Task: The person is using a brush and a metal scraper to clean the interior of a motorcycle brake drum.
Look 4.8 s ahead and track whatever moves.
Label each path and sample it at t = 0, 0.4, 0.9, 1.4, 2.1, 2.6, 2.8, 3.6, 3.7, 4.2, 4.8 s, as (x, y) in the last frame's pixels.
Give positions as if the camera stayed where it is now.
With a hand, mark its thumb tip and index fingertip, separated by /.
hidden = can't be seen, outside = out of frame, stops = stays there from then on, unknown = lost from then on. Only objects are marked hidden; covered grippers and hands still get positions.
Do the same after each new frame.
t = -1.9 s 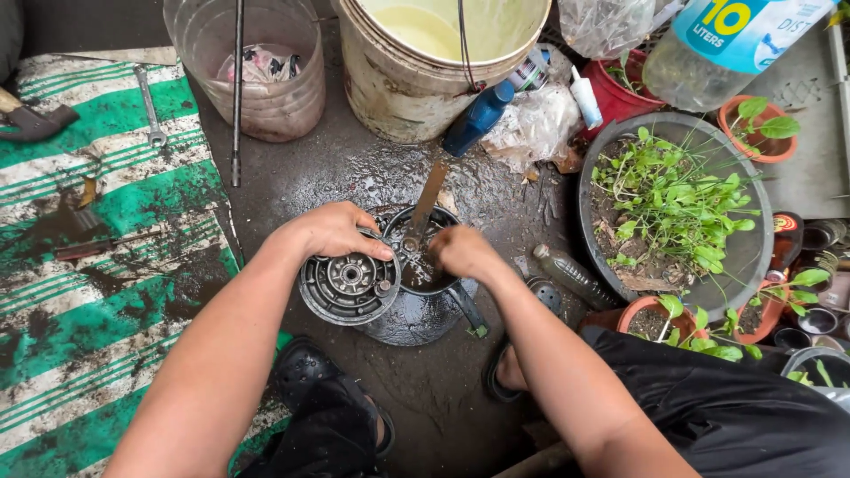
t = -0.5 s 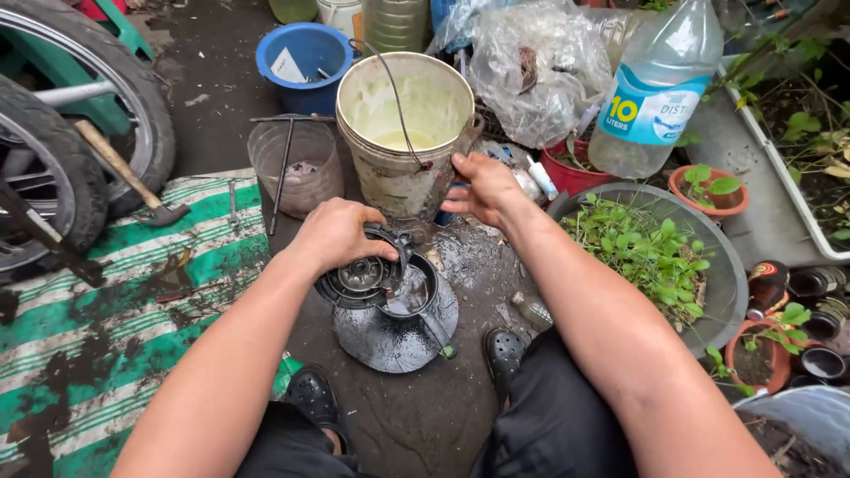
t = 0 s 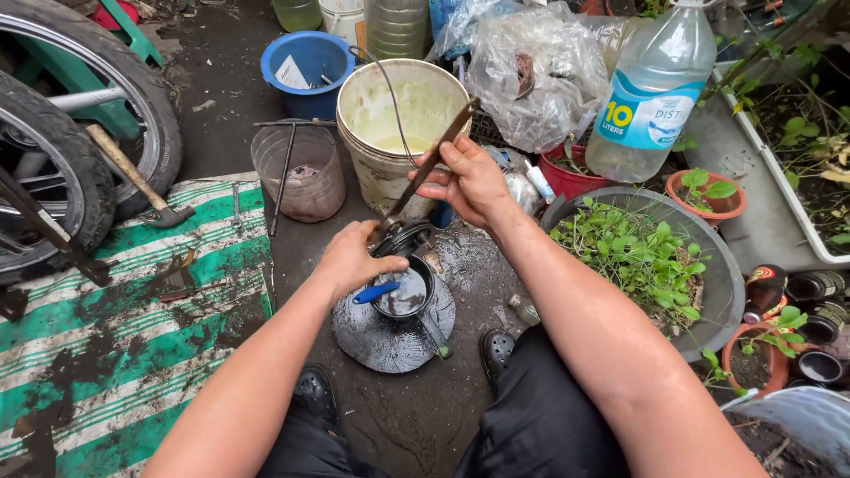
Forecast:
round metal brake plate with lever arm: (396, 242) (383, 221) (366, 221) (297, 195) (267, 253) (258, 257) (294, 279) (335, 303) (332, 302) (318, 297) (319, 295)
left hand: (407, 265)/(379, 229) (401, 241)/(402, 217) (372, 234)/(377, 222) (356, 227)/(366, 196) (346, 233)/(336, 214) (336, 238)/(323, 226) (345, 249)/(327, 240) (355, 256)/(370, 243) (354, 255)/(370, 242) (343, 257)/(367, 242) (340, 246)/(359, 232)
right hand: (445, 141)/(440, 144) (464, 142)/(448, 147) (439, 168)/(439, 165) (442, 173)/(433, 151) (428, 185)/(419, 175) (451, 185)/(452, 179) (457, 167)/(461, 164) (471, 168)/(472, 172) (471, 170)/(471, 172) (495, 194)/(475, 186) (439, 266)/(441, 251)

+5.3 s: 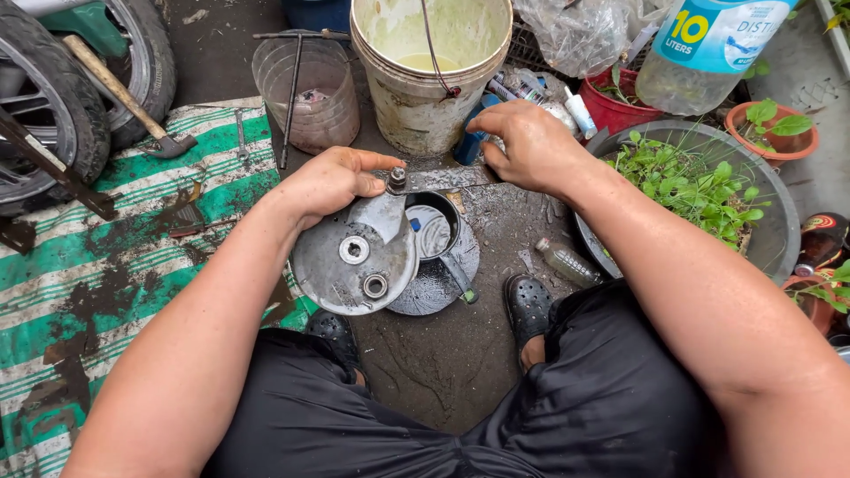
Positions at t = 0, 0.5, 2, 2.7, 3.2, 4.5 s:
round metal brake plate with lever arm: (355, 247) (370, 244) (440, 188) (472, 195) (478, 179) (470, 186)
left hand: (384, 192)/(401, 167) (383, 189)/(410, 172) (384, 166)/(399, 152) (410, 222)/(407, 222) (411, 244)/(409, 244) (405, 233)/(403, 238)
right hand: (485, 145)/(471, 131) (481, 156)/(467, 133) (509, 144)/(516, 153) (541, 162)/(544, 163) (554, 167)/(552, 159) (557, 170)/(541, 158)

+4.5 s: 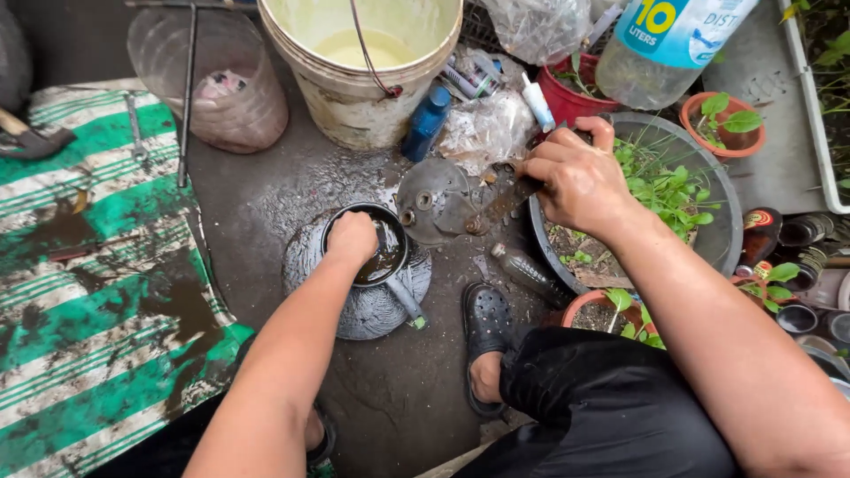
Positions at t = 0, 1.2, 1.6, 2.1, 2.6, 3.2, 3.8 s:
round metal brake plate with lever arm: (440, 200) (439, 157) (430, 180) (380, 183) (382, 222) (389, 231) (387, 223)
blue-handled brush: hidden (374, 251) (371, 276) stops
small yellowish scrubbing pad: (403, 199) (403, 199) hidden hidden hidden (409, 181) (449, 170)
left hand: (365, 231)/(363, 234) (388, 247)/(352, 248) (433, 208)/(442, 234) (378, 198)/(387, 198) (328, 246)/(338, 248) (338, 278)/(333, 291) (351, 247)/(334, 270)
right hand: (541, 185)/(524, 171) (548, 172)/(532, 156) (523, 186)/(512, 171) (476, 240)/(455, 209) (445, 216)/(445, 211) (417, 202)/(417, 197) (483, 164)/(470, 188)

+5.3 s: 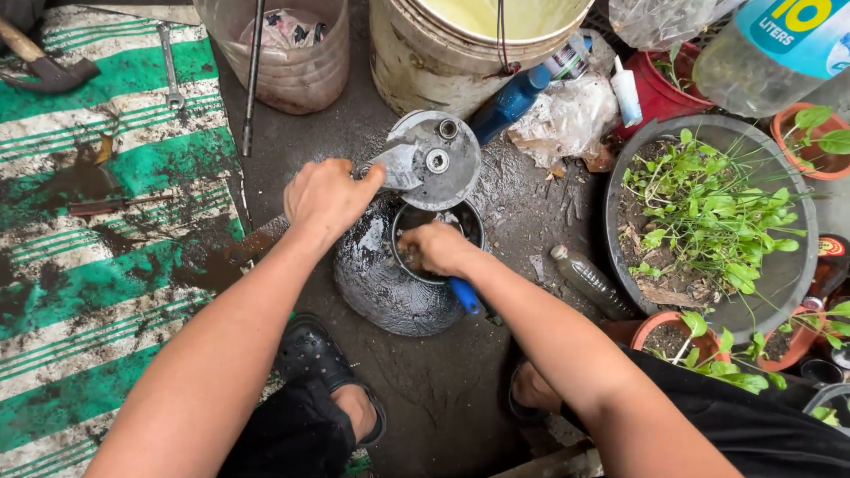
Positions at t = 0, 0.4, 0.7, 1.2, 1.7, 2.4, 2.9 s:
round metal brake plate with lever arm: (432, 161) (441, 217) (449, 225) (456, 224) (458, 223) (452, 225) (458, 216)
small yellowish scrubbing pad: hidden (480, 225) (477, 229) (471, 236) (465, 244) (455, 222) (457, 241)
left hand: (376, 165)/(347, 184) (397, 221)/(375, 236) (416, 238)/(382, 234) (440, 250)/(415, 203) (446, 254)/(427, 202) stops
right hand: (419, 261)/(404, 257) (478, 231)/(488, 209) (451, 247)/(458, 238) (462, 252)/(475, 246) (464, 240)/(471, 233) (458, 215)/(468, 217) (461, 235)/(472, 237)

